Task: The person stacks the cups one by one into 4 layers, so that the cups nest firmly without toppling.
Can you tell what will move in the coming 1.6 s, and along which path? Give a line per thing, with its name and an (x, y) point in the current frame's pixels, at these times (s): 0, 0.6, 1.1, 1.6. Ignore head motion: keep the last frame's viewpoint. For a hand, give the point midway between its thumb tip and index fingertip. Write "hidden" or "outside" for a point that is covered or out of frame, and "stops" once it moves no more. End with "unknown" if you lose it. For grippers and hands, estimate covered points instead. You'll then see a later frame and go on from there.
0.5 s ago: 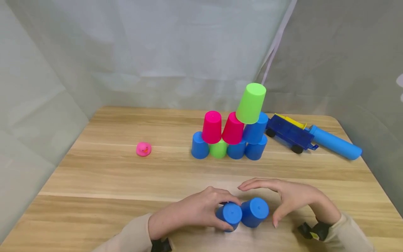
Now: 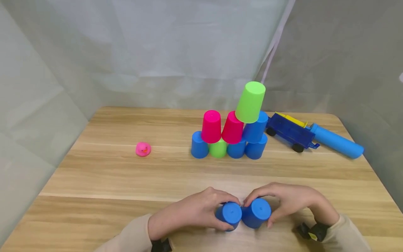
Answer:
blue plastic cup: (229, 216) (227, 207) (208, 159) (207, 103)
left hand: (231, 219) (227, 208) (197, 154) (197, 90)

